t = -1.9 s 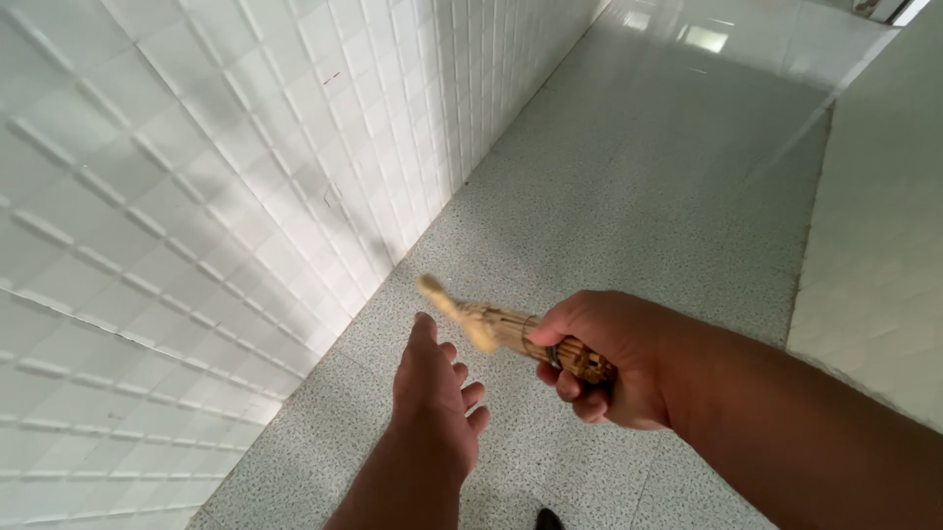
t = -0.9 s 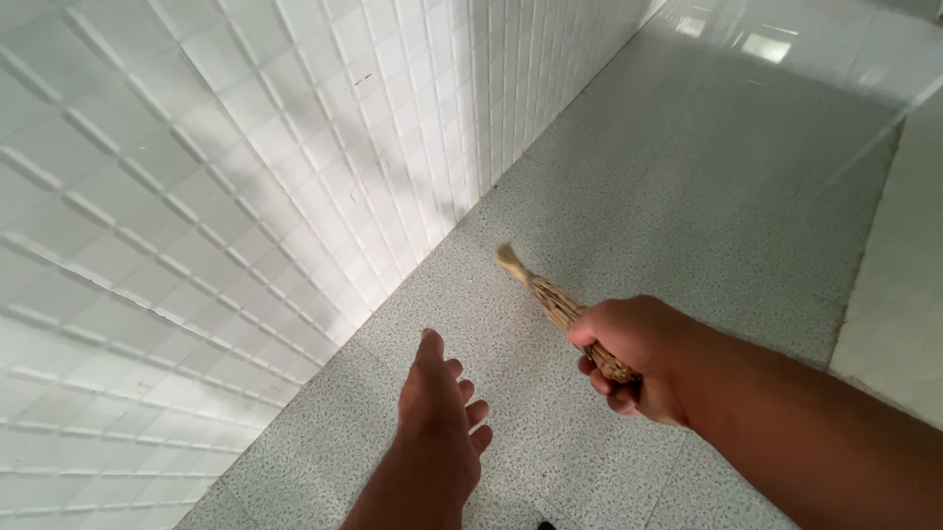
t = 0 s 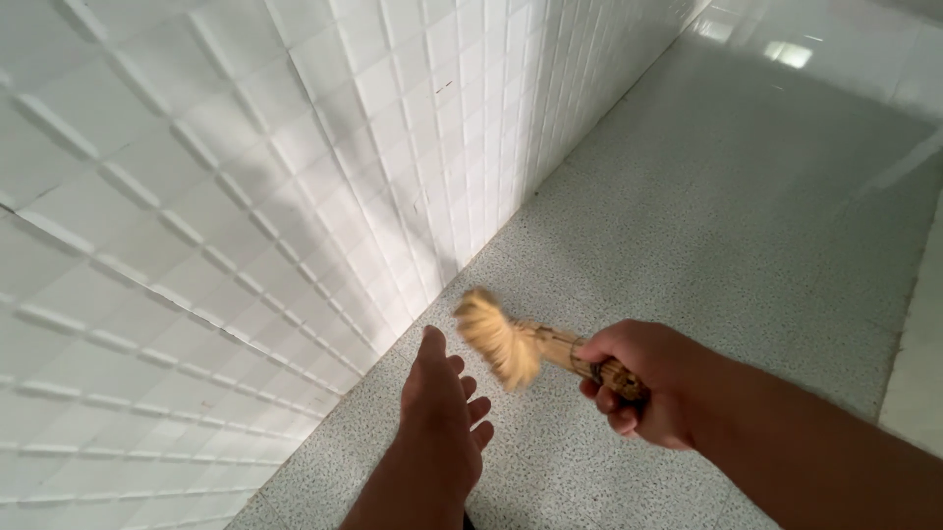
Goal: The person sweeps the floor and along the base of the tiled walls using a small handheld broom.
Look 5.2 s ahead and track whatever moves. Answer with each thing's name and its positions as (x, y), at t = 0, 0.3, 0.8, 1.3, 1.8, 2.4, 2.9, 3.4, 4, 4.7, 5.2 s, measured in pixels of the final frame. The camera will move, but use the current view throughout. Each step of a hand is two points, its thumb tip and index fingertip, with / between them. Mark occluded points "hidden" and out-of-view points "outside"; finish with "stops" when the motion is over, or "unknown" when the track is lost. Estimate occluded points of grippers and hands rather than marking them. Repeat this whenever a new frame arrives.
small straw broom: (545, 344) (547, 297) (494, 349) (506, 309) (538, 246) (548, 264) (558, 229) (544, 281) (542, 282) (596, 274) (571, 314)
left hand: (430, 335)/(459, 368) (426, 316)/(452, 349) (415, 303)/(446, 336) (416, 291)/(442, 325) (446, 262)/(461, 300) (463, 243)/(479, 286) (473, 242)/(487, 281) (492, 238)/(515, 282) (485, 225)/(502, 262) (494, 246)/(503, 294) (523, 256)/(527, 308)
right hand: (583, 354)/(583, 367) (577, 327)/(579, 333) (542, 340)/(535, 363) (549, 299)/(547, 318) (569, 243)/(564, 269) (588, 257)/(584, 277) (584, 243)/(581, 261) (566, 284)/(553, 309) (558, 298)/(554, 315) (597, 321)/(605, 325) (591, 353)/(584, 362)

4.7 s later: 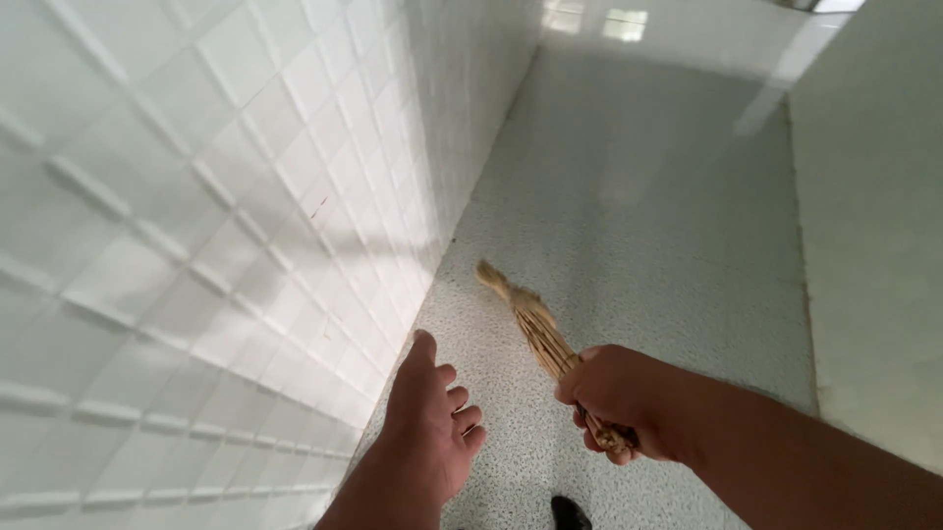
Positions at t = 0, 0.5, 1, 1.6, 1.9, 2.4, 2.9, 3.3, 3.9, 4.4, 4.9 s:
small straw broom: (544, 337) (533, 409) (594, 447) (633, 495) (649, 520) (778, 511) outside outside (742, 515) outside outside
left hand: (421, 339)/(447, 379) (457, 344)/(479, 388) (476, 386)/(491, 421) (543, 400)/(544, 441) (584, 407)/(590, 452) (640, 431)/(632, 458) (803, 475)/(753, 499) (836, 475)/(768, 499) (808, 407)/(741, 437) (909, 424)/(835, 453) (848, 423)/(784, 447)
right hand: (561, 395)/(569, 392) (570, 457)/(563, 461) (609, 526)/(614, 509) outside outside outside outside outside outside outside outside

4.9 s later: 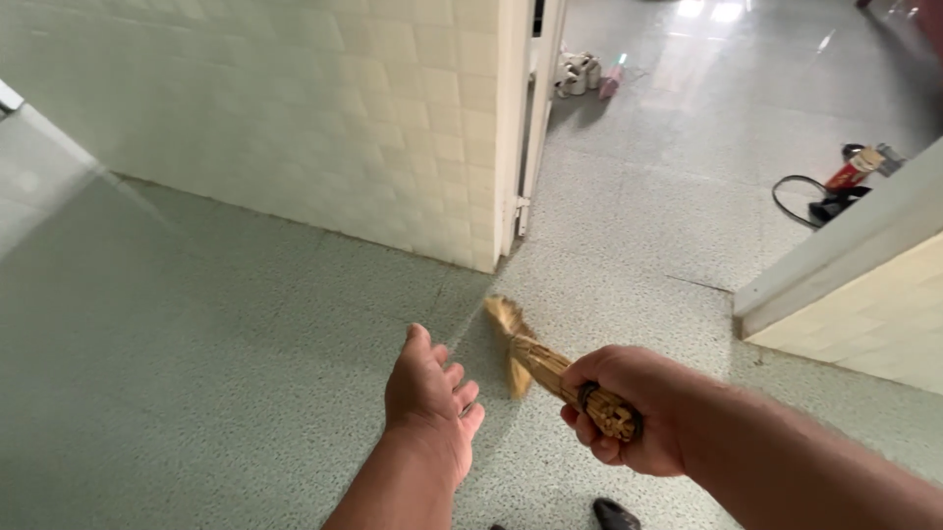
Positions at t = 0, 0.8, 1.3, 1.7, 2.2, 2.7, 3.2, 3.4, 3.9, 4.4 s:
small straw broom: (544, 367) (529, 325) (538, 350) (492, 345) (509, 315) (467, 390) (410, 389) (428, 387) (421, 468) outside
left hand: (413, 329)/(438, 357) (430, 316)/(454, 346) (429, 331)/(456, 361) (416, 345)/(446, 371) (404, 328)/(436, 356) (359, 400)/(403, 413) (322, 432)/(377, 431) (316, 446)/(373, 448) (278, 492)/(343, 477) outside
right hand: (575, 374)/(568, 395) (561, 329)/(554, 350) (566, 353)/(566, 372) (533, 334)/(526, 362) (534, 326)/(537, 342) (502, 389)/(510, 406) (446, 368)/(448, 389) (457, 382)/(461, 402) (452, 461)/(454, 481) (360, 513)/outside

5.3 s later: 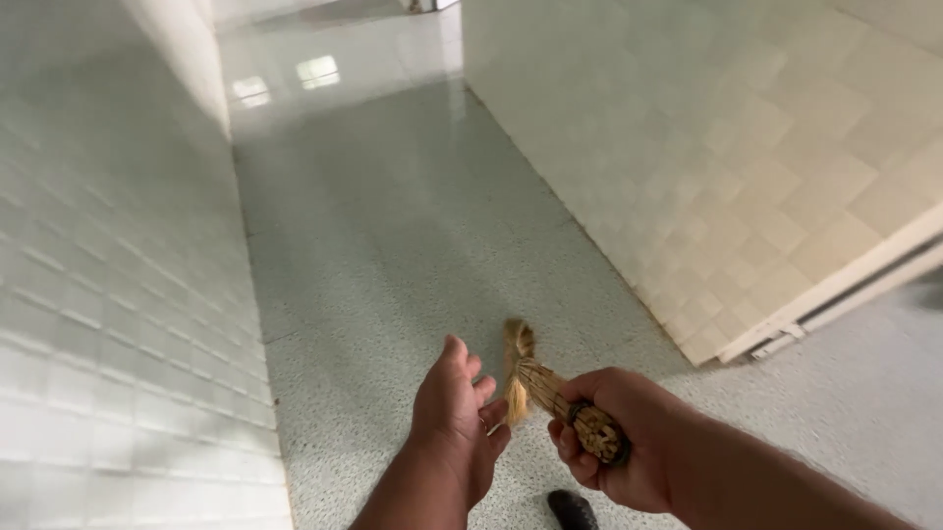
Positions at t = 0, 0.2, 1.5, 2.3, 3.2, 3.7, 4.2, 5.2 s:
small straw broom: (542, 386) (526, 378) (381, 465) (339, 427) (353, 406) (355, 453) (360, 416) (373, 450)
left hand: (449, 337)/(471, 364) (430, 342)/(457, 368) (269, 498)/(325, 494) (232, 527)/(300, 515) (245, 524)/(314, 512) (245, 511)/(315, 499) (245, 506)/(310, 500) (251, 496)/(315, 489)
right hand: (567, 390)/(560, 409) (548, 389)/(550, 407) (409, 440)/(426, 454) (370, 414)/(392, 414) (391, 399)/(406, 404) (376, 409)/(401, 430) (383, 394)/(401, 406) (403, 402)/(423, 419)

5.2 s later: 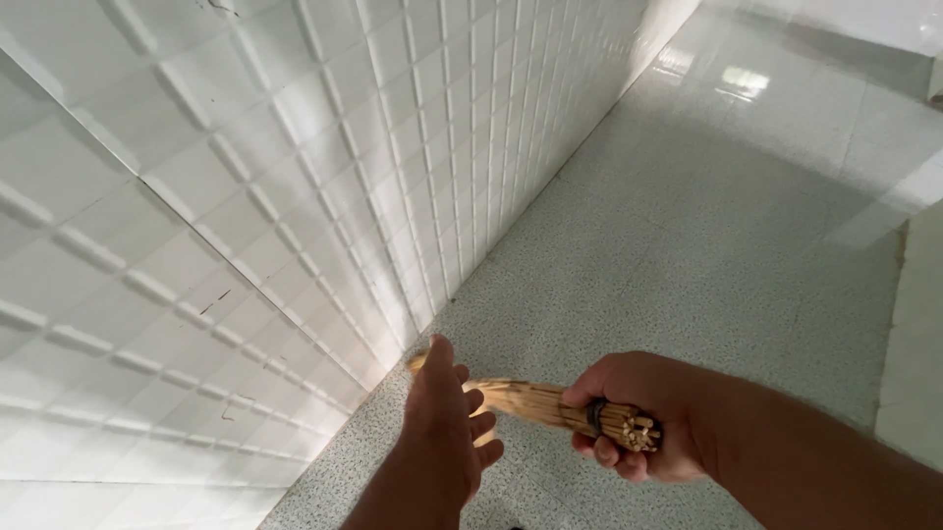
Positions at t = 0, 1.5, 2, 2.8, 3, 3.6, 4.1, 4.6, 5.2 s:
small straw broom: (520, 400) (570, 364) (603, 378) (687, 451) (724, 459) outside outside outside outside
left hand: (439, 343)/(462, 377) (452, 344)/(468, 378) (497, 344)/(509, 384) (564, 356)/(571, 376) (570, 361)/(569, 391) (708, 500)/(674, 511) (697, 510)/(655, 510) (717, 483)/(684, 482) (784, 496)/(736, 500)
right hand: (572, 396)/(570, 422) (596, 394)/(598, 398) (644, 400)/(637, 420) (723, 511)/(718, 519) (758, 520)/outside outside outside outside outside

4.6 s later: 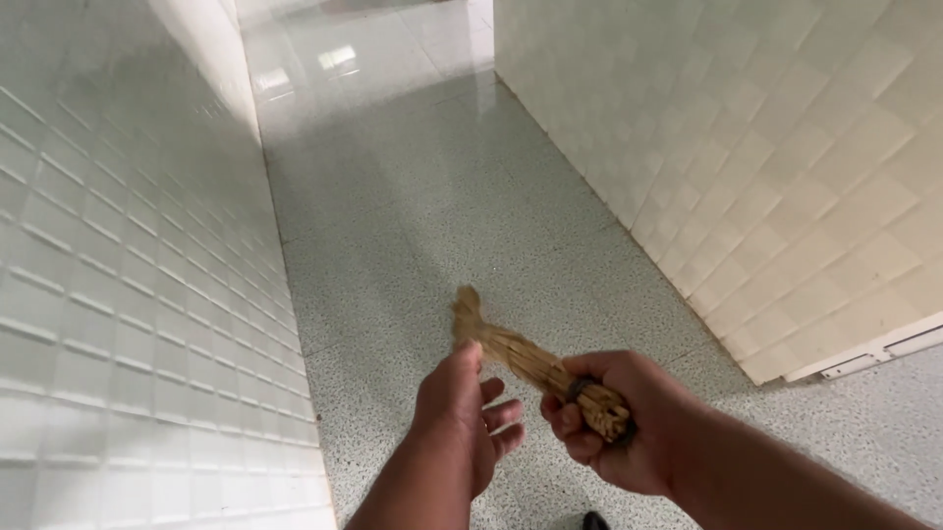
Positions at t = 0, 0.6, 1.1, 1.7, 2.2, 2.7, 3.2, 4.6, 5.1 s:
small straw broom: (526, 361) (586, 357) (597, 338) (695, 322) (703, 359) (689, 308) (688, 345) (668, 323) (691, 273)
left hand: (470, 346)/(473, 363) (501, 314)/(503, 341) (546, 291)/(537, 329) (600, 256)/(608, 298) (635, 259)/(635, 302) (641, 246)/(641, 293) (637, 243)/(638, 293) (608, 244)/(614, 290) (604, 233)/(607, 276)
right hand: (574, 366)/(549, 388) (601, 369)/(582, 384) (647, 341)/(604, 358) (714, 310)/(698, 320) (722, 359)/(709, 371) (712, 312)/(692, 317) (704, 359)/(681, 370) (703, 338)/(687, 356) (713, 293)/(703, 313)

